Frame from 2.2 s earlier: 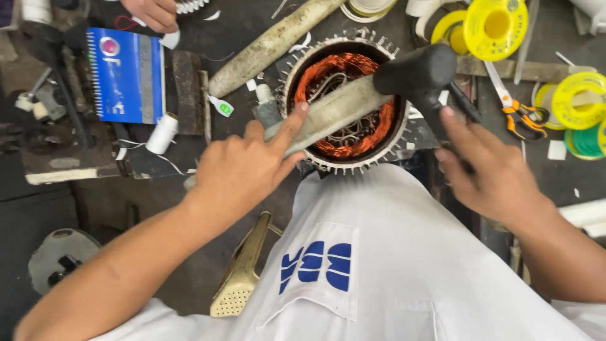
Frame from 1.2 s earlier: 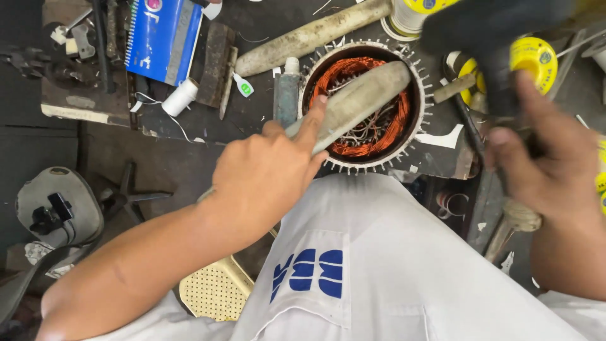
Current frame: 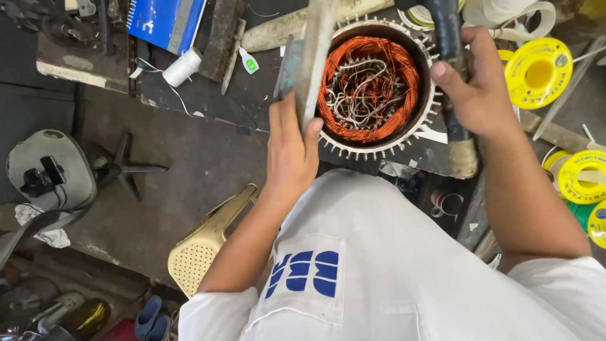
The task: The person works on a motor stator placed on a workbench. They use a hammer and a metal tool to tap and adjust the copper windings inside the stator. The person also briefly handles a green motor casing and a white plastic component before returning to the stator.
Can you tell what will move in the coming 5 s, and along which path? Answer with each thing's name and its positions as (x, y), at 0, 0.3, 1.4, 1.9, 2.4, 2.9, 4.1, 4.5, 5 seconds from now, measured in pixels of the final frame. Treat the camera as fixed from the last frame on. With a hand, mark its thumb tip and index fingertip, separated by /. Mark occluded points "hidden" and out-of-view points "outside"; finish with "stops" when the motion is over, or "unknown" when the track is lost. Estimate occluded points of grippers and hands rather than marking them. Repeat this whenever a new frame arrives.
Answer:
black rubber mallet: (451, 52) (474, 81) (503, 110) (603, 96) (501, 86) (543, 49) (493, 29) (465, 47) (571, 111)
motor stator with copper windings: (367, 87) (375, 84) (373, 82) (373, 82) (373, 82) (373, 82) (373, 82) (375, 76) (388, 80)
long flat pale tamping tool: (312, 71) (320, 62) (337, 73) (343, 76) (339, 83) (348, 82) (324, 79) (308, 58) (368, 100)
left hand: (317, 122)/(296, 91) (323, 90)/(304, 46) (311, 101)/(358, 77) (313, 112)/(346, 74) (316, 117)/(347, 77) (337, 127)/(348, 81) (311, 129)/(295, 77) (309, 89)/(295, 50) (333, 136)/(363, 94)
right hand: (433, 66)/(449, 51) (463, 98)/(474, 87) (496, 156)/(535, 106) (584, 134)/(547, 139) (496, 128)/(528, 71) (528, 102)/(584, 27) (475, 43)/(482, 35) (461, 63)/(461, 61) (567, 116)/(566, 100)

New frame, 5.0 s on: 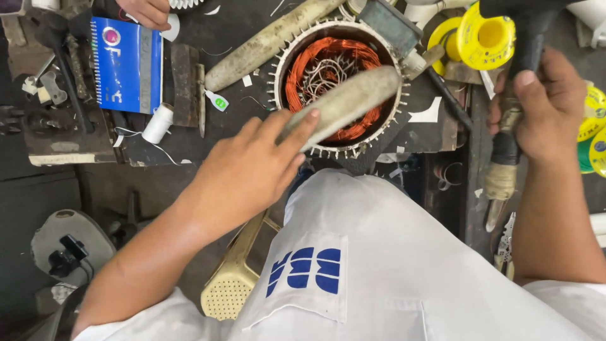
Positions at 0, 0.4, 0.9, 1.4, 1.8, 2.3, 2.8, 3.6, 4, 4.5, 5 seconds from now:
black rubber mallet: (524, 66) (542, 65) (425, 90) (441, 41) (473, 70) (562, 106) (446, 109) (543, 81) (428, 103) (435, 99) (420, 86)
long flat pale tamping tool: (322, 116) (318, 105) (310, 103) (282, 115) (320, 111) (311, 111) (307, 98) (314, 96) (314, 104) (323, 109) (324, 106)
left hand: (300, 159)/(315, 111) (299, 141)/(322, 97) (297, 141)/(321, 99) (300, 151)/(263, 111) (311, 145)/(305, 89) (312, 136)/(332, 89) (311, 124)/(335, 78) (310, 120)/(324, 71) (313, 132)/(325, 80) (321, 136)/(321, 84) (323, 137)/(317, 87)
right hand: (520, 73)/(516, 56) (543, 96)/(593, 22) (439, 115)/(434, 60) (426, 29)/(436, 16) (459, 72)/(466, 57) (560, 140)/(570, 101) (451, 139)/(462, 84) (537, 114)/outside (430, 135)/(439, 80) (435, 125)/(439, 70) (430, 116)/(422, 59)

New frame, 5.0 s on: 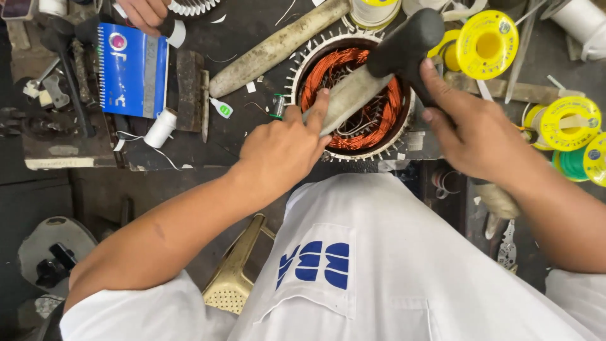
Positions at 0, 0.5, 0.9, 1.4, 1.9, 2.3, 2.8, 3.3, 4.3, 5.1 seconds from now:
black rubber mallet: (426, 90) (452, 75) (466, 101) (561, 86) (478, 76) (479, 77) (466, 126) (560, 104) (502, 89) (504, 50)
motor stator with copper windings: (352, 98) (354, 100) (348, 111) stops
long flat pale tamping tool: (331, 109) (316, 119) (344, 127) (344, 112) (344, 114) (307, 120) (304, 123) (320, 140) (318, 112) (334, 112)
left hand: (330, 139)/(325, 90) (319, 156)/(298, 111) (339, 157)/(332, 105) (336, 135)/(338, 84) (334, 139)/(332, 91) (306, 150)/(294, 101) (312, 150)/(298, 104) (327, 163)/(328, 110) (317, 143)/(313, 88) (328, 136)/(322, 93)
right hand: (435, 119)/(428, 64) (449, 85)/(467, 33) (465, 121)/(482, 72) (550, 90)/(576, 43) (468, 95)/(482, 33) (462, 98)/(476, 62) (461, 142)/(473, 124) (546, 128)/outside (498, 115)/(528, 56) (496, 63)/outside

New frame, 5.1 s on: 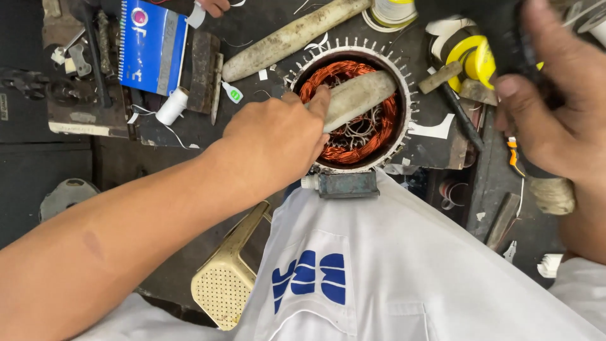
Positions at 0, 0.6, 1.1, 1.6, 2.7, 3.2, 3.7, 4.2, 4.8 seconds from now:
black rubber mallet: (516, 62) (493, 88) (498, 95) (388, 98) (405, 116) (388, 177) (336, 158) (316, 131) (467, 139)
long flat pale tamping tool: (331, 109) (296, 108) (310, 109) (316, 108) (259, 93) (256, 110) stops
left hand: (323, 133)/(323, 88) (290, 141)/(281, 92) (314, 148)/(293, 106) (318, 150)/(297, 108) (252, 115)/(241, 94) (280, 134)/(289, 113) (252, 149)/(256, 122) (301, 177)/(271, 125) (360, 155)/(352, 115)
right hand: (506, 75)/outside (486, 113)/(513, 59) (492, 103)/(510, 59) (404, 100)/(379, 53) (435, 141)/(429, 102) (425, 203)/(410, 180) (401, 175)/(363, 156) (376, 137)/(342, 112) (464, 157)/(475, 131)

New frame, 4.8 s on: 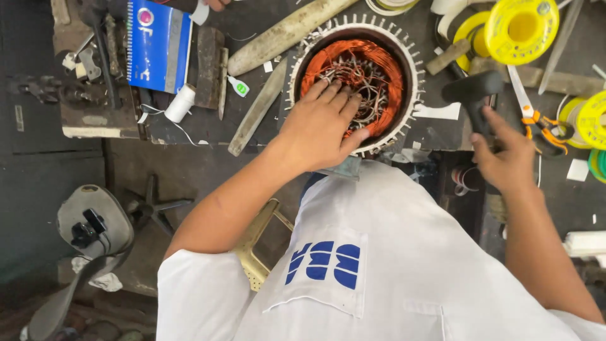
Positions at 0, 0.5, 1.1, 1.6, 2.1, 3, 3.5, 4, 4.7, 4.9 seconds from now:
black rubber mallet: (478, 114) (463, 130) (466, 136) (466, 136) (466, 136) (466, 136) (453, 122) (498, 66) (416, 81) (402, 71)
short flat gray wedge tool: (517, 204) (517, 204) (517, 204) (525, 206) (493, 191) (316, 104) (330, 144) (322, 143) (331, 134) (326, 133)
left hand: (369, 132)/(358, 96) (333, 124)/(338, 97) (353, 142)/(347, 110) (304, 125)/(295, 98) (281, 135)/(278, 109) (335, 149)/(302, 102) (362, 161)/(346, 145) (343, 136)/(336, 145) (358, 133)/(345, 134) (344, 143)/(338, 133)
right hand: (476, 135)/(485, 108) (439, 131)/(442, 113) (544, 130)/(549, 117) (527, 186)/(543, 187) unknown

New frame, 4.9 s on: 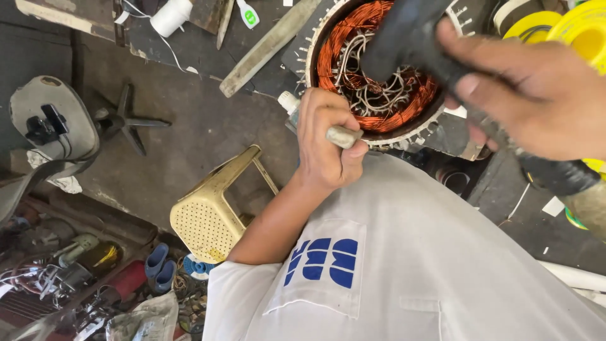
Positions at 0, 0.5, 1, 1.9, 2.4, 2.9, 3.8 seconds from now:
black rubber mallet: (450, 76) (424, 91) (496, 60) (454, 74) (415, 85) (425, 50) (417, 85)
short flat gray wedge tool: (343, 136) (332, 129) (271, 119) (347, 148) (352, 144) (333, 125) (324, 116)
left hand: (358, 148)/(352, 126) (346, 142)/(344, 117) (273, 132)/(285, 107) (372, 156)/(356, 134) (377, 150)/(360, 128) (358, 136)/(348, 116) (344, 134)/(340, 110)
right hand: (465, 88)/(437, 32) (437, 98)/(403, 53) (526, 66)/outside (472, 89)/(440, 38) (449, 96)/(399, 69) (452, 64)/(409, 27) (436, 102)/(404, 57)

